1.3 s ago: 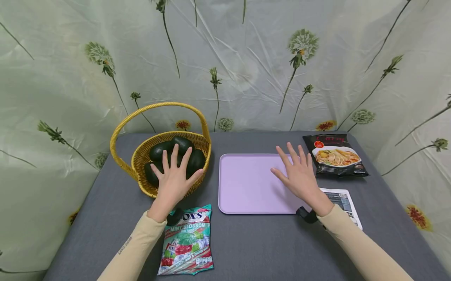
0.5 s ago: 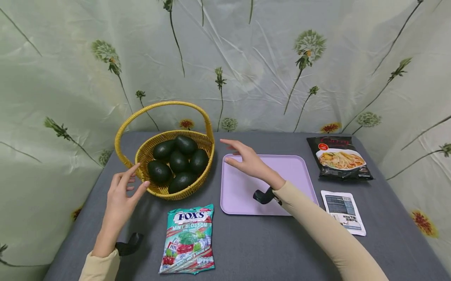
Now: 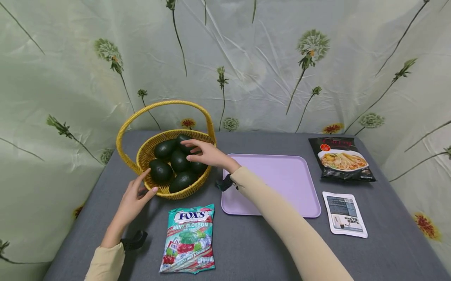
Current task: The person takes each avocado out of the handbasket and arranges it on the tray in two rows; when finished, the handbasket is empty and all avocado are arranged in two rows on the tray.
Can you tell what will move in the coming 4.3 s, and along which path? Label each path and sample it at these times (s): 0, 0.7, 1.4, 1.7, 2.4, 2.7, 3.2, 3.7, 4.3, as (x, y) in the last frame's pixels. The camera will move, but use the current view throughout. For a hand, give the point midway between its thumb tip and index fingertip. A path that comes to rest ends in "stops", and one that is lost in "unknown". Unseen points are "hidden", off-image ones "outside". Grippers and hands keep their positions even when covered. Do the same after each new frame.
dark green avocado: (180, 161) (179, 161) (178, 161) (180, 156) (228, 157) (238, 164) stops
right hand: (181, 150) (169, 157) (169, 161) (172, 153) (224, 155) (234, 161) (237, 162) (238, 161) (231, 152)

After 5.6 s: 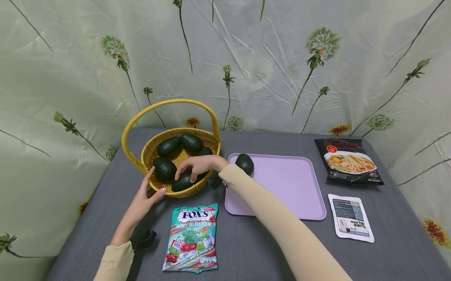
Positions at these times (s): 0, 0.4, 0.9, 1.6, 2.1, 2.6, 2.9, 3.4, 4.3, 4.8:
dark green avocado: (185, 181) (185, 179) (197, 158) (240, 150) (269, 160) (272, 166) stops
right hand: (181, 181) (176, 178) (190, 154) (238, 143) (266, 154) (270, 160) (269, 160) (273, 154) (222, 146) (193, 149)

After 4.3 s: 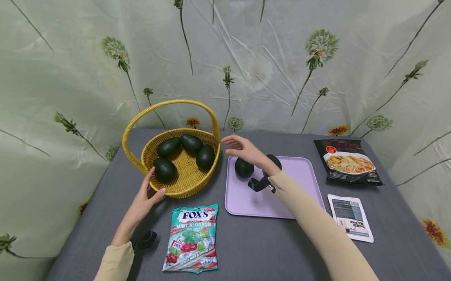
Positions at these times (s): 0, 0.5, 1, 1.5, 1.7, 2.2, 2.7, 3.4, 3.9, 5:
dark green avocado: (205, 157) (204, 159) (194, 165) (194, 171) (192, 169) (199, 155) (243, 152) (298, 163) (301, 168) (303, 169)
right hand: (222, 146) (193, 150) (184, 159) (180, 169) (179, 167) (190, 151) (238, 145) (294, 157) (299, 163) (301, 160)

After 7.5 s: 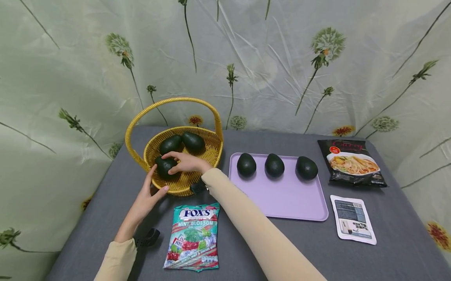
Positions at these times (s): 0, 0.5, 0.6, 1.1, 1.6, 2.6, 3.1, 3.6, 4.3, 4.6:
dark green avocado: (167, 168) (172, 168) (173, 167) (192, 153) (235, 157) (250, 195) (250, 197) stops
right hand: (161, 166) (163, 164) (165, 162) (188, 149) (234, 153) (247, 192) (248, 192) (251, 185) (237, 165) (216, 149)

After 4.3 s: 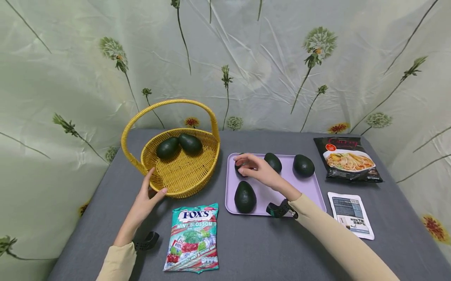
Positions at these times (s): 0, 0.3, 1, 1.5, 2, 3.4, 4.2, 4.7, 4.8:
dark green avocado: (190, 144) (190, 144) (190, 144) (187, 150) (182, 158) (273, 172) (278, 197) stops
right hand: (234, 165) (213, 150) (184, 138) (182, 148) (174, 156) (272, 167) (274, 193) stops

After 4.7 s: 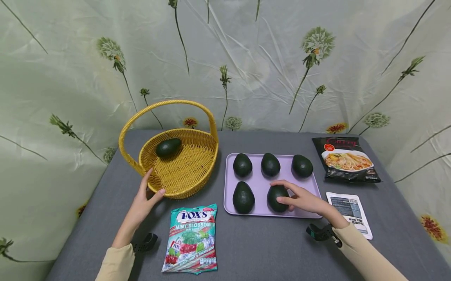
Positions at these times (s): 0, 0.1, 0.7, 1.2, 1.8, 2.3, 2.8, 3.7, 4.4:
dark green avocado: (168, 148) (168, 148) (168, 148) (168, 148) (168, 148) (168, 148) (168, 148) (162, 158) (165, 165)
right hand: (273, 193) (274, 193) (272, 193) (279, 186) (273, 171) (229, 156) (176, 144) (159, 154) (158, 160)

